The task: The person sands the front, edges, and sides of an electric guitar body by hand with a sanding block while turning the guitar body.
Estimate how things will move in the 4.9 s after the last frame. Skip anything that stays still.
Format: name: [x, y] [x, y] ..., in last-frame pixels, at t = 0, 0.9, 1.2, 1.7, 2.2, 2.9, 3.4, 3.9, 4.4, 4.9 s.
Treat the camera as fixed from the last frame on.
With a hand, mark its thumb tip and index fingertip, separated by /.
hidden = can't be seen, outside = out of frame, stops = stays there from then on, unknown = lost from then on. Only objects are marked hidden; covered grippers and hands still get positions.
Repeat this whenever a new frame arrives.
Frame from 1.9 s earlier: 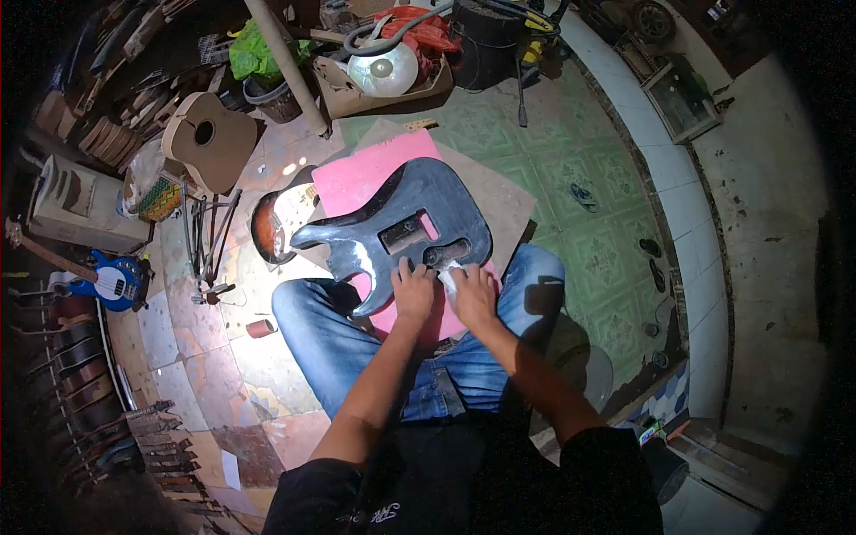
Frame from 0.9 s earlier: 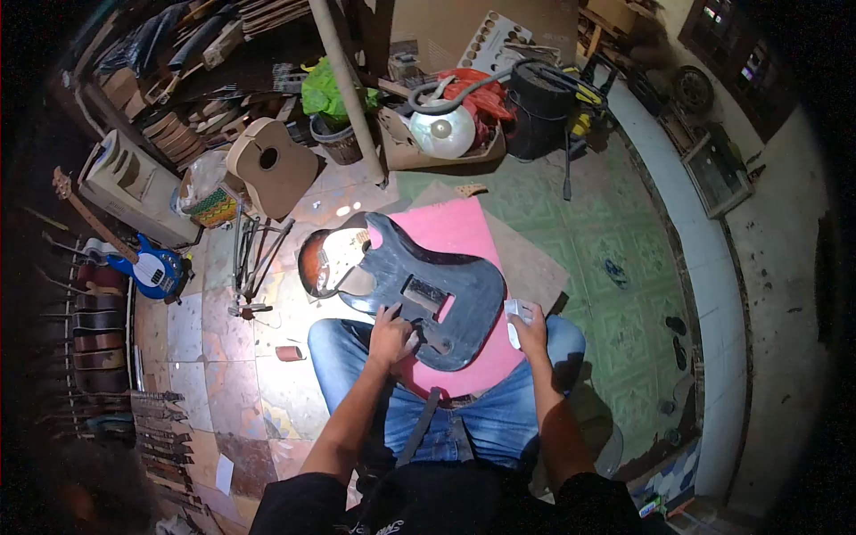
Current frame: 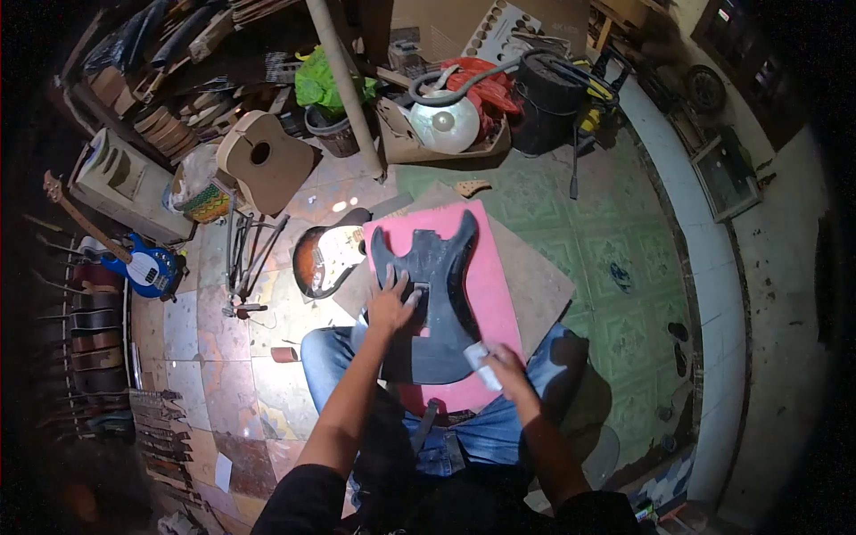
white sandpaper sheet: [484, 368] [449, 351] [450, 349] [452, 335] [463, 289] [447, 337] [486, 285] [486, 287] [476, 294] [502, 272]
left hand: [419, 295]/[404, 272] [440, 299]/[425, 271] [439, 298]/[426, 270] [435, 308]/[429, 276] [435, 307]/[430, 277] [435, 305]/[430, 277] [442, 342]/[430, 275] stops
right hand: [482, 358]/[482, 346] [456, 363]/[451, 346] [457, 362]/[454, 343] [459, 348]/[458, 329] [467, 304]/[466, 284] [455, 353]/[449, 332] [488, 299]/[493, 283] [484, 301]/[493, 284] [479, 311]/[481, 293] [497, 286]/[509, 268]

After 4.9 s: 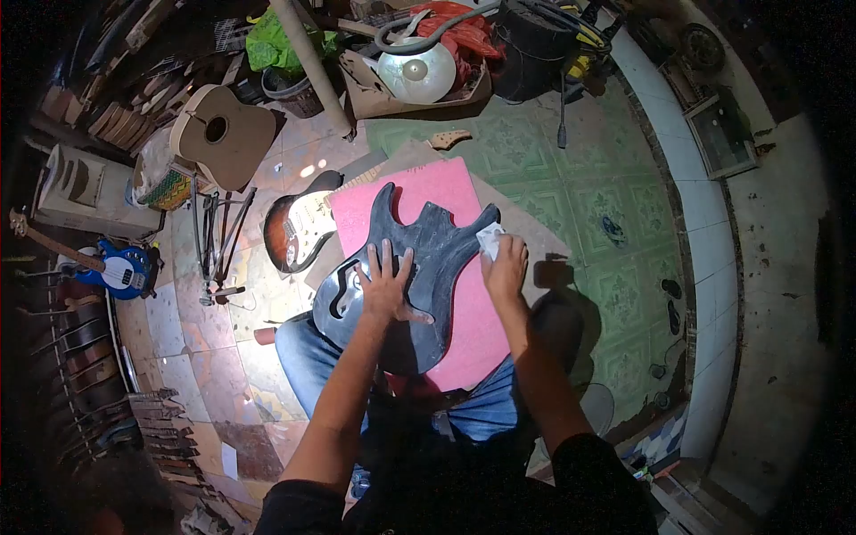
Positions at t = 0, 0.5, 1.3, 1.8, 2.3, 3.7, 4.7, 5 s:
white sandpaper sheet: [490, 241] [456, 268] [446, 273] [480, 243] [461, 261] [501, 276] [508, 307] [505, 307]
right hand: [485, 256]/[497, 237] [457, 287]/[463, 265] [449, 291]/[451, 268] [480, 261]/[489, 241] [464, 279]/[469, 258] [501, 265]/[510, 253] [518, 284]/[522, 285] [513, 280]/[508, 279]

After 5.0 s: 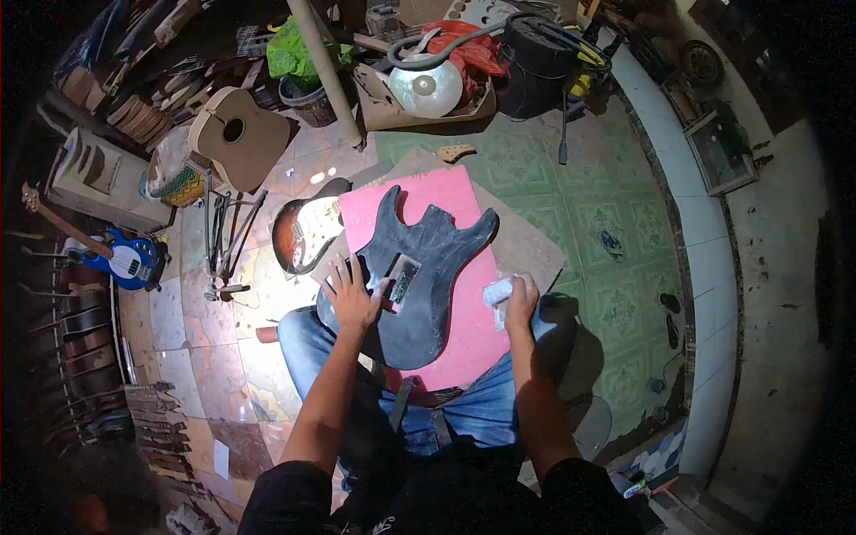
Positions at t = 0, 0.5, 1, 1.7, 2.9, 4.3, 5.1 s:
small pale sanding block: [498, 290] [482, 241] [443, 273] [462, 257] [447, 308] [442, 344] [448, 319]
right hand: [509, 279]/[504, 278] [475, 258]/[474, 238] [448, 291]/[432, 273] [467, 276]/[456, 251] [464, 331]/[437, 320] [443, 361]/[437, 335] [450, 341]/[447, 311]

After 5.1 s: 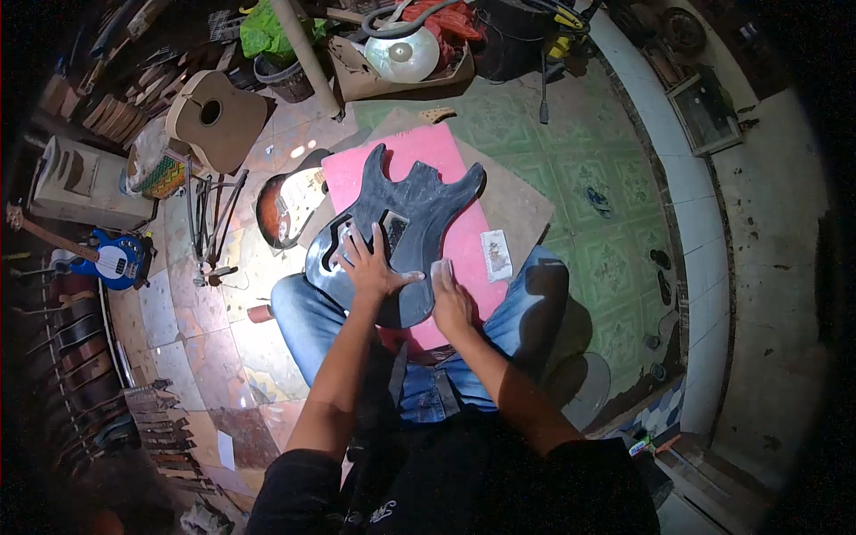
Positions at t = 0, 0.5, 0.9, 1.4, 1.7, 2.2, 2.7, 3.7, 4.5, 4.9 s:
small pale sanding block: [441, 273] [440, 302] [440, 296] [442, 288] [443, 286] [432, 295] [442, 244] [440, 237] [446, 217] [482, 194]
left hand: [422, 281]/[372, 226] [419, 284]/[371, 224] [419, 286]/[372, 223] [418, 285]/[373, 223] [418, 285]/[373, 223] [413, 294]/[373, 224] [413, 296]/[373, 224] unknown
right hand: [445, 295]/[440, 264] [439, 318]/[437, 293] [441, 311]/[436, 285] [443, 309]/[440, 281] [442, 308]/[438, 281] [436, 319]/[428, 292] [442, 265]/[437, 238] [447, 261]/[433, 237] [453, 243]/[441, 217] [477, 216]/[479, 189]

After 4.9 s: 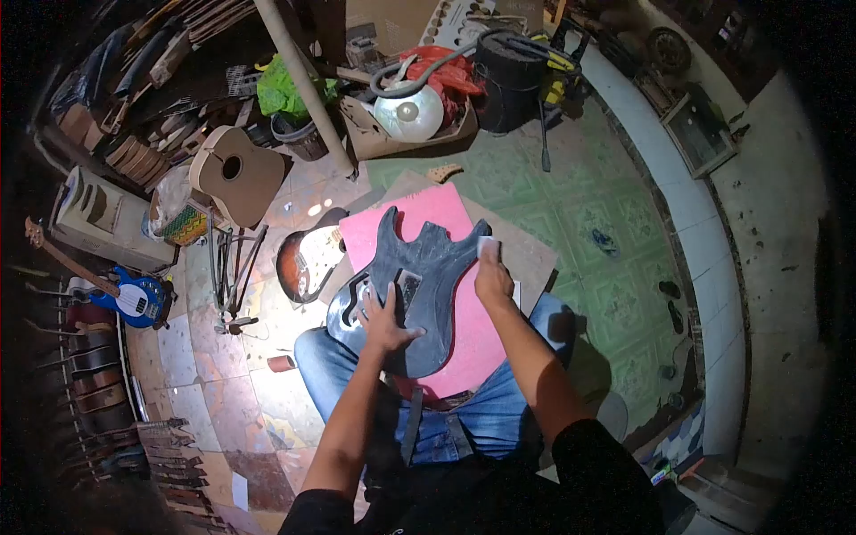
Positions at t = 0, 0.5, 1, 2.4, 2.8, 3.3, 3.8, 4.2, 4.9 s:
dark grey electric guitar body: [407, 292] [404, 292] [417, 287] [425, 293] [425, 298] [429, 301] [431, 304] [435, 299] [429, 286]
small pale sanding block: [488, 249] [482, 270] [508, 252] [393, 318] [385, 337] [398, 325] [405, 314] [423, 293] [488, 205]
left hand: [420, 337]/[387, 284] [350, 315]/[329, 303] [364, 311]/[338, 285] [387, 344]/[368, 306] [388, 349]/[369, 306] [390, 355]/[371, 308] [389, 367]/[374, 317] [399, 341]/[377, 310] [393, 333]/[366, 303]
right hand: [485, 270]/[485, 244] [476, 279]/[478, 263] [505, 266]/[513, 232] [418, 349]/[394, 321] [412, 361]/[387, 335] [418, 353]/[392, 335] [421, 349]/[395, 322] [441, 324]/[419, 299] [497, 238]/[486, 205]

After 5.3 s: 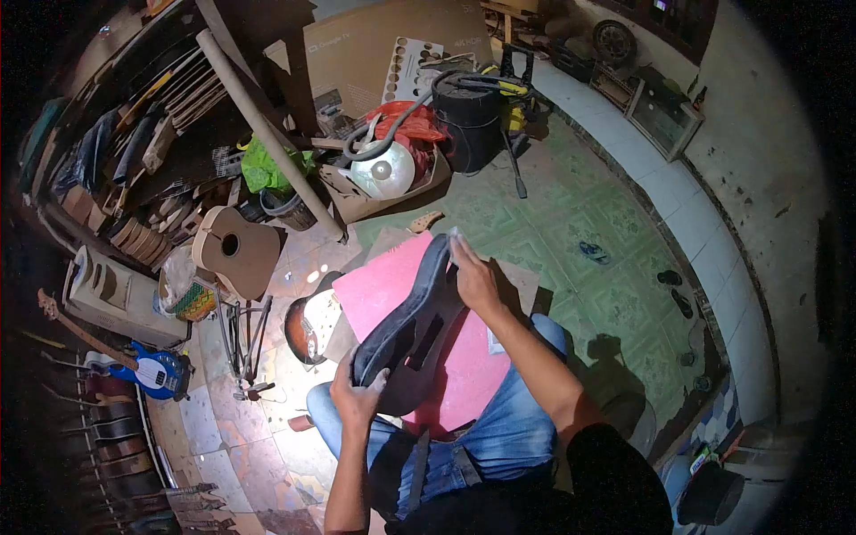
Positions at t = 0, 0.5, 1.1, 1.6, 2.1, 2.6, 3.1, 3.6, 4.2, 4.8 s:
dark grey electric guitar body: [411, 322] [411, 325] [411, 328] [407, 327] [403, 341] [406, 348] [411, 336] [442, 348] stops
small pale sanding block: [455, 239] [455, 239] [450, 253] [434, 298] [383, 379] [390, 425] [438, 370] [468, 294] [436, 353] [432, 369]
left hand: [383, 373]/[354, 348] [384, 374]/[355, 349] [387, 374]/[358, 351] [387, 376]/[358, 352] [315, 374]/[354, 355] [327, 367]/[366, 357] [392, 383]/[370, 355] [432, 408]/[411, 373] stops
right hand: [466, 269]/[452, 240] [463, 270]/[457, 237] [459, 283]/[454, 249] [441, 328]/[432, 298] [408, 399]/[381, 388] [410, 431]/[387, 432] [462, 388]/[443, 371] [494, 319]/[468, 298] [460, 374]/[429, 355] [461, 397]/[429, 382]

